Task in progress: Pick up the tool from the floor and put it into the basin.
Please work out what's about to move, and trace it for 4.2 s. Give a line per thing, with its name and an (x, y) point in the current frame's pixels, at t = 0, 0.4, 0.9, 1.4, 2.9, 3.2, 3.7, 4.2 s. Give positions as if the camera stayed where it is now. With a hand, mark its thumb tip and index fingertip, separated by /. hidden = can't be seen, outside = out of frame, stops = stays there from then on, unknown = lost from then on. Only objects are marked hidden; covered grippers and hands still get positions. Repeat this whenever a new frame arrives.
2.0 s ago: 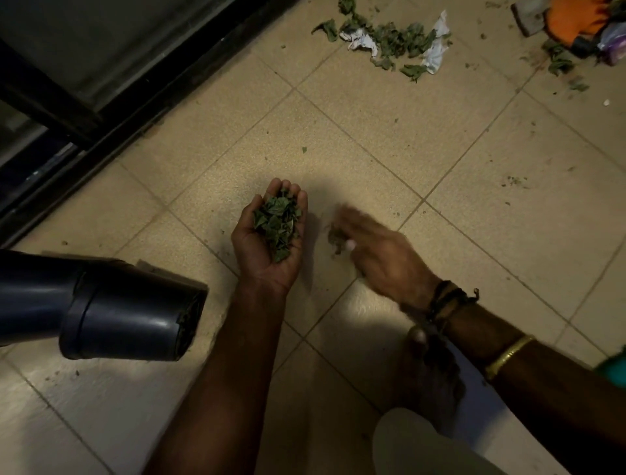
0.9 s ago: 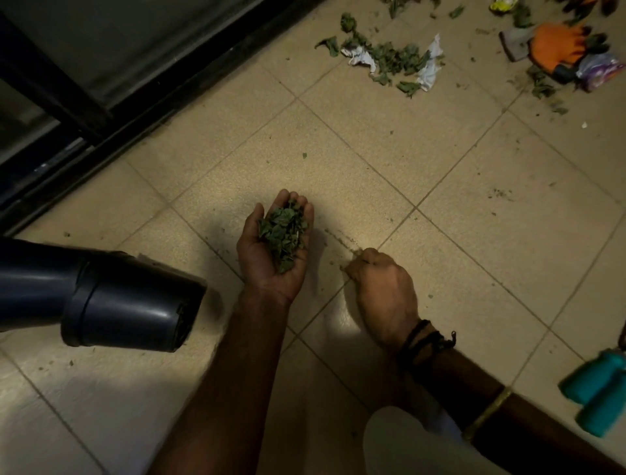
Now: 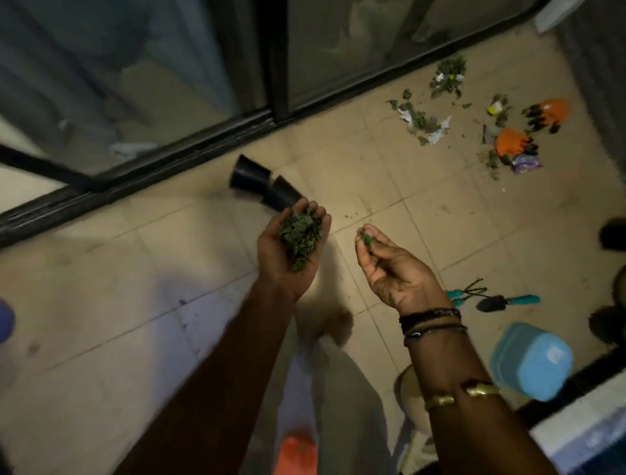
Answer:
handful of green leaves: (300, 235) (98, 393) outside outside hidden hidden hidden hidden
small clump of leaf scraps: (366, 238) (175, 368) outside outside hidden hidden hidden hidden
left hand: (288, 216)/(304, 207) (68, 380)/(79, 361) outside outside (578, 214)/(581, 230) outside outside (531, 137)/(537, 135)
right hand: (359, 243)/(358, 232) (164, 378)/(156, 361) outside outside outside outside outside (552, 145)/(545, 153)

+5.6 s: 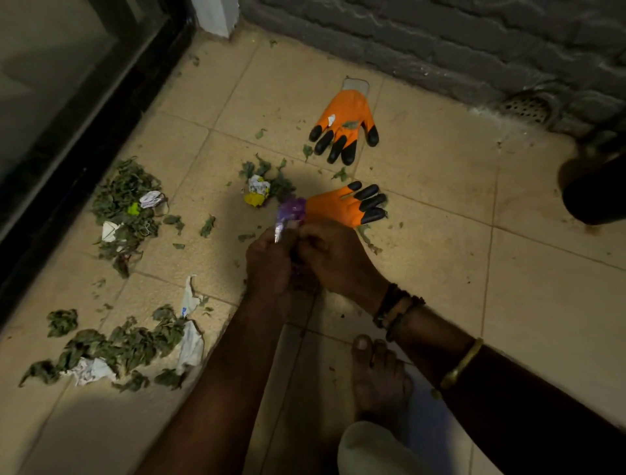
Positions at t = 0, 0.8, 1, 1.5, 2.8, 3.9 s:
purple foil wrapper: (290, 215) (269, 210) (281, 221) (284, 240) (295, 267) (295, 267)
orange gardening glove: (339, 208) (413, 174) (434, 197) (438, 194) stops
orange gardening glove: (345, 120) (345, 120) (345, 120) (345, 120) (325, 148) (375, 131)
leaves with crumpled yellow and white paper: (262, 185) (262, 185) (262, 185) (262, 185) (276, 175) (277, 184)
left hand: (290, 231)/(297, 229) (288, 218)/(281, 203) (298, 230)/(294, 214) (294, 231)/(287, 226) (274, 173)/(274, 167) (256, 176)/(235, 155)
right hand: (305, 236)/(295, 235) (454, 167)/(446, 149) (442, 196)/(441, 183) (333, 215)/(359, 187) (328, 145)/(322, 138) (277, 163)/(278, 134)

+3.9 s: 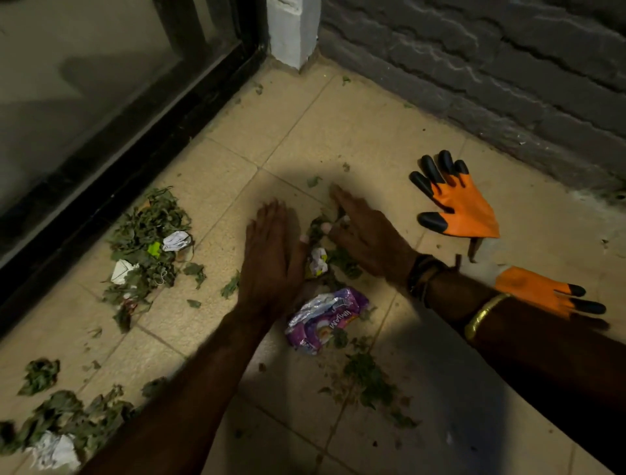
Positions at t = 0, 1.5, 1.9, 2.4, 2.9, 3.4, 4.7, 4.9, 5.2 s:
purple foil wrapper: (327, 317) (327, 317) (292, 348) (277, 408) stops
heap of green leaves with paper bits: (149, 247) (149, 247) (149, 247) (149, 247) (162, 316) (189, 347) (97, 424) (85, 439) outside
green leaves with white paper scraps: (73, 421) (73, 421) (139, 393) (169, 419) stops
leaves with crumpled yellow and white paper: (325, 257) (212, 425) (170, 415) (129, 438) stops
left hand: (300, 238)/(281, 205) (202, 416)/(166, 374) (101, 429)/(38, 414) (88, 327)/(51, 307) (143, 317)/(138, 278) (114, 369)/(116, 321) (56, 390)/(103, 348) (38, 426)/(53, 394) outside
right hand: (327, 225)/(335, 188) (316, 365)/(334, 319) (252, 337)/(263, 288) (161, 245)/(171, 209) (162, 294)/(148, 275) (280, 321)/(276, 280) (77, 447)/(44, 436) (69, 440)/(53, 397) (133, 473)/(189, 341)

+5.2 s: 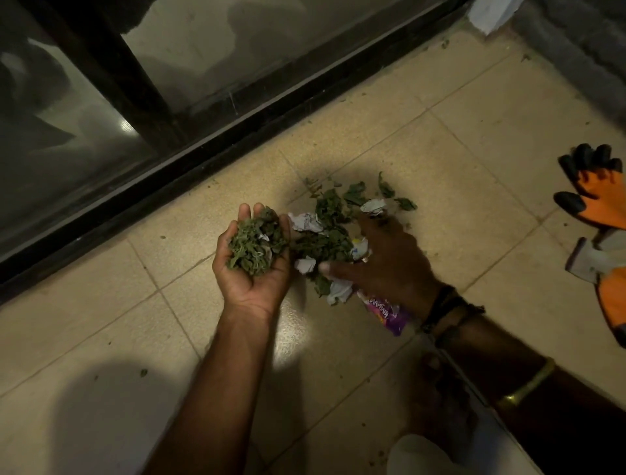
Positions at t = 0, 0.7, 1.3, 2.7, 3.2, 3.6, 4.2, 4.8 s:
left hand: (242, 223)/(252, 205) (226, 222)/(233, 202) unknown
right hand: (323, 265)/(358, 210) (342, 225)/(336, 221) unknown

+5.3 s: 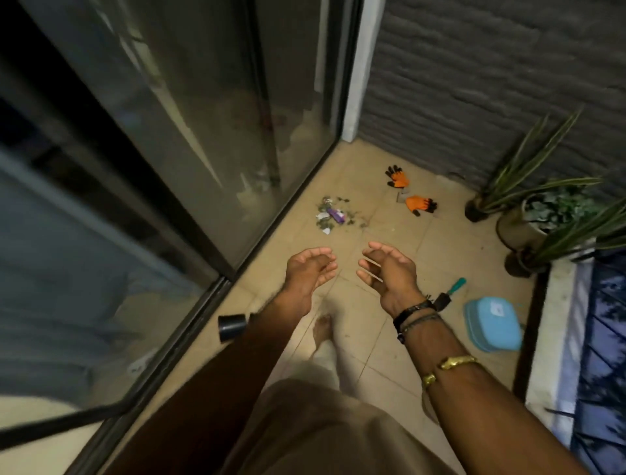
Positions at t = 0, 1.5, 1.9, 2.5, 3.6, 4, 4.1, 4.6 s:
purple foil wrapper: (335, 214) (335, 214) (335, 211) (334, 222) (357, 174) (344, 147) (326, 161) (179, 365)
leaves with crumpled yellow and white paper: (328, 215) (329, 209) (332, 211) (329, 216) (335, 174) (317, 176) (300, 196) (179, 448)
left hand: (333, 254)/(334, 250) (331, 212)/(319, 205) (333, 201)/(329, 196) (333, 227)/(325, 210) (333, 180)/(334, 182) (315, 187)/(312, 183) (298, 207)/(294, 201) (179, 443)/(172, 450)
right hand: (369, 250)/(369, 244) (340, 210)/(348, 210) (337, 202)/(340, 199) (329, 222)/(335, 210) (355, 176)/(351, 174) (338, 158)/(333, 155) (322, 172)/(315, 169) (183, 390)/(169, 392)

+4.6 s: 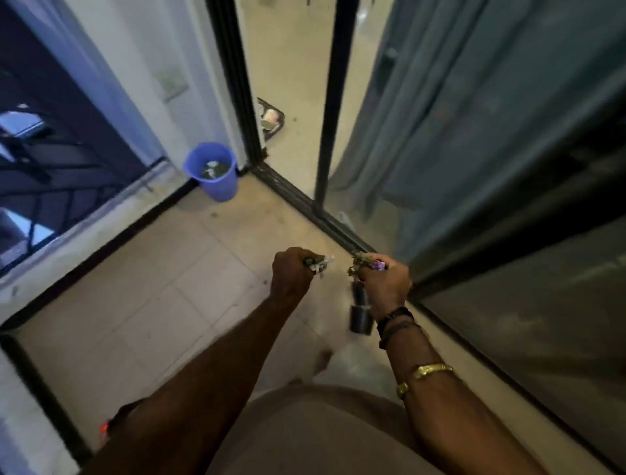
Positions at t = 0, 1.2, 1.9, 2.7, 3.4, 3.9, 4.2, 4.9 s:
purple foil wrapper: (377, 264) (210, 136) (205, 132) hidden hidden hidden hidden hidden
leaves with crumpled yellow and white paper: (317, 263) (189, 137) (197, 130) hidden hidden hidden hidden hidden
small bunch of leaf fragments: hidden hidden hidden (478, 434) (478, 434) (471, 439) (462, 440) (453, 433)
left hand: (316, 262)/(312, 256) (194, 150)/(193, 150) (235, 145)/(239, 143) (415, 341)/(419, 343) (488, 441)/(490, 439) (479, 442)/(493, 431) (461, 438)/(473, 430) (460, 429)/(464, 434)
right hand: (353, 265)/(354, 255) (203, 145)/(208, 145) (253, 157)/(255, 155) (428, 391)/(433, 389) outside (483, 455)/(500, 459) (471, 457)/(477, 454) (458, 435)/(462, 432)

